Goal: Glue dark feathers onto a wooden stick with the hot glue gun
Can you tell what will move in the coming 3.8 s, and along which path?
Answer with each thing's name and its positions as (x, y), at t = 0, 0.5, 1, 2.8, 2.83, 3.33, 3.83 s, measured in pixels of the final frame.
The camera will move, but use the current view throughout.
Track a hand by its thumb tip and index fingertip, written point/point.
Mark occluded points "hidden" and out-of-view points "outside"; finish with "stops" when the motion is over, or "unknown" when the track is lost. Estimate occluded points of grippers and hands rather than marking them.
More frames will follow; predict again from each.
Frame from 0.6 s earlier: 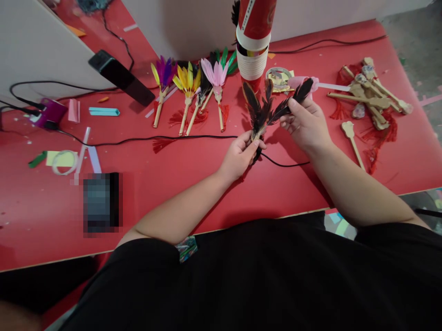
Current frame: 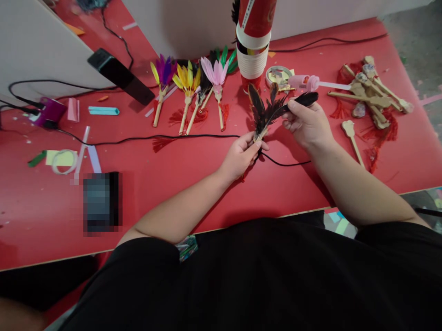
wooden stick with dark feathers: (261, 128) (263, 128) (262, 127) (242, 119) (243, 118) (243, 115) (246, 110)
long dark feather: (298, 102) (295, 99) (290, 97) (259, 126) stops
pink hot glue gun: (307, 85) (307, 85) (307, 85) (307, 85) (307, 85) (307, 85) (327, 74)
left hand: (267, 140)/(267, 136) (266, 143)/(268, 137) (267, 140)/(267, 137) (243, 123)/(248, 117) (244, 123)/(249, 117) (243, 125)/(247, 123) (245, 121)/(248, 123)
right hand: (281, 99)/(294, 105) (282, 97)/(288, 104) (266, 119)/(278, 110) unknown

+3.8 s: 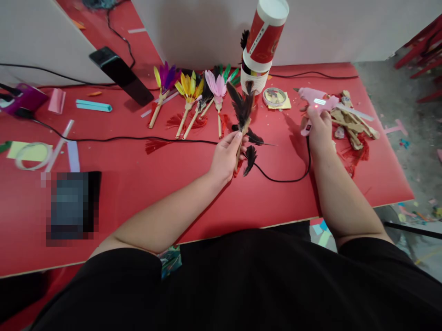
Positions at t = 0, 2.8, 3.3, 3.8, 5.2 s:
pink hot glue gun: (316, 101) (277, 134) (282, 130) (318, 104) hidden
left hand: (243, 132)/(245, 134) (244, 133)/(247, 133) (241, 131)/(239, 127) (239, 124)/(239, 132) (239, 125)/(238, 131)
right hand: (305, 106)/(300, 115) (264, 147)/(264, 142) (271, 139)/(283, 143) (310, 104)/(300, 116) unknown

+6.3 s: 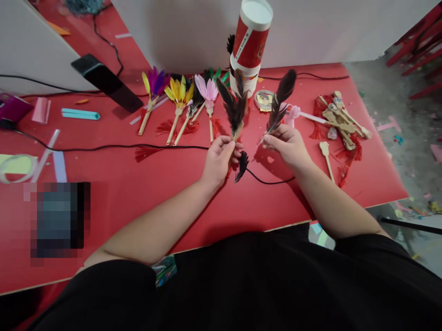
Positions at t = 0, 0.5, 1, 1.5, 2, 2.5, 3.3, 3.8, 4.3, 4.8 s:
wooden stick with dark feathers: (236, 126) (256, 137) stops
long dark feather: (280, 101) (287, 106) (284, 110) (288, 115) (284, 113) (282, 114) (280, 112) (278, 111) (277, 110) (281, 111)
left hand: (238, 139)/(233, 142) (250, 152)/(250, 141) (253, 153)/(252, 144) (253, 152)/(252, 145) (254, 153)/(254, 145) (253, 152)/(253, 144) stops
right hand: (261, 136)/(266, 137) (258, 140)/(262, 138) (255, 143)/(261, 142) (252, 143)/(261, 136) (252, 144)/(263, 136) (255, 141)/(263, 136) stops

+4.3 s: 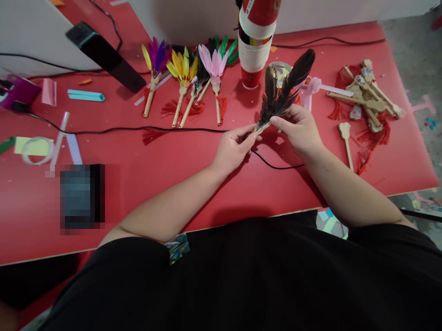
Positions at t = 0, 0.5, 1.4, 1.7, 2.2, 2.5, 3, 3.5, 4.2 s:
wooden stick with dark feathers: (265, 117) (266, 118) (263, 113) (259, 112) (264, 117) (264, 117) (255, 107) (236, 101) (246, 103)
long dark feather: (294, 80) (298, 82) (292, 70) (286, 62) (294, 74) (296, 76) (285, 46) (237, 36) (261, 39)
short dark feather: hidden hidden hidden hidden hidden hidden hidden (249, 140) (275, 102)
left hand: (258, 133)/(261, 124) (259, 134)/(261, 126) (259, 129)/(257, 123) (259, 126)/(255, 123) (263, 133)/(260, 132) (263, 134)/(261, 133) (258, 125)/(256, 126) (238, 108)/(239, 109) (249, 116)/(246, 118)
right hand: (269, 120)/(271, 117) (268, 118)/(272, 115) (286, 102)/(281, 113) (280, 106)/(279, 118) (261, 125)/(270, 118) (261, 127)/(269, 120) (264, 122)/(268, 121) (243, 148)/(237, 143) (266, 118)/(272, 115)

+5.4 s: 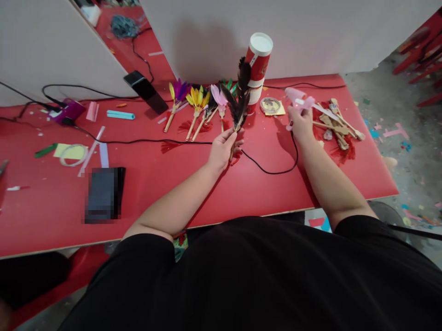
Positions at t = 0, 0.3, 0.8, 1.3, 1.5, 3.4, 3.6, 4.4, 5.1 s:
wooden stick with dark feathers: (239, 120) (229, 119) (236, 121) (236, 121) (236, 121) (236, 120) (237, 121) (248, 122) (251, 130)
long dark feather: (244, 81) (231, 82) (239, 85) (239, 85) (239, 83) (238, 84) (238, 86) (261, 84) (269, 102)
short dark feather: hidden hidden hidden hidden hidden (243, 118) (248, 119) (265, 122) (265, 122)
pink hot glue gun: (298, 101) (268, 120) (261, 126) (259, 128) (259, 127) (289, 111) (289, 111) (286, 114) (286, 114)
left hand: (238, 132)/(239, 128) (230, 127)/(232, 126) (236, 133)/(235, 130) (235, 134)/(235, 131) (236, 134)/(235, 130) (235, 132)/(235, 129) (237, 132)/(237, 130) (246, 136)/(247, 133) (251, 142)/(249, 138)
right hand: (283, 102)/(288, 109) (265, 125)/(261, 130) (253, 137)/(250, 141) (250, 138)/(257, 148) (250, 137)/(257, 149) (278, 114)/(280, 122) unknown

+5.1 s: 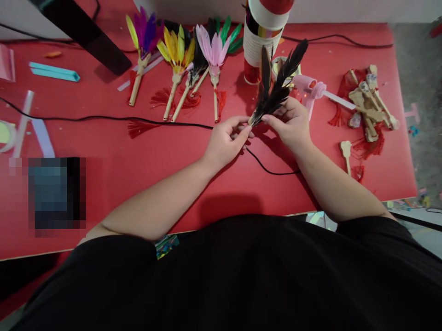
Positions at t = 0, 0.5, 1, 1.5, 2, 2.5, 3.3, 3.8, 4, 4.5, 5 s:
long dark feather: (291, 66) (287, 70) (284, 69) (283, 72) stops
left hand: (257, 128)/(254, 122) (256, 130)/(252, 129) (253, 131)/(252, 131) (253, 133)/(252, 131) stops
right hand: (254, 118)/(265, 108) (251, 118)/(263, 107) (247, 126)/(260, 113) (250, 129)/(260, 112) (261, 118)/(266, 113) (256, 118)/(270, 106) (256, 127)/(263, 112) (262, 120)/(264, 110) (261, 120)/(265, 112) (258, 123)/(265, 112) (257, 124)/(265, 111)

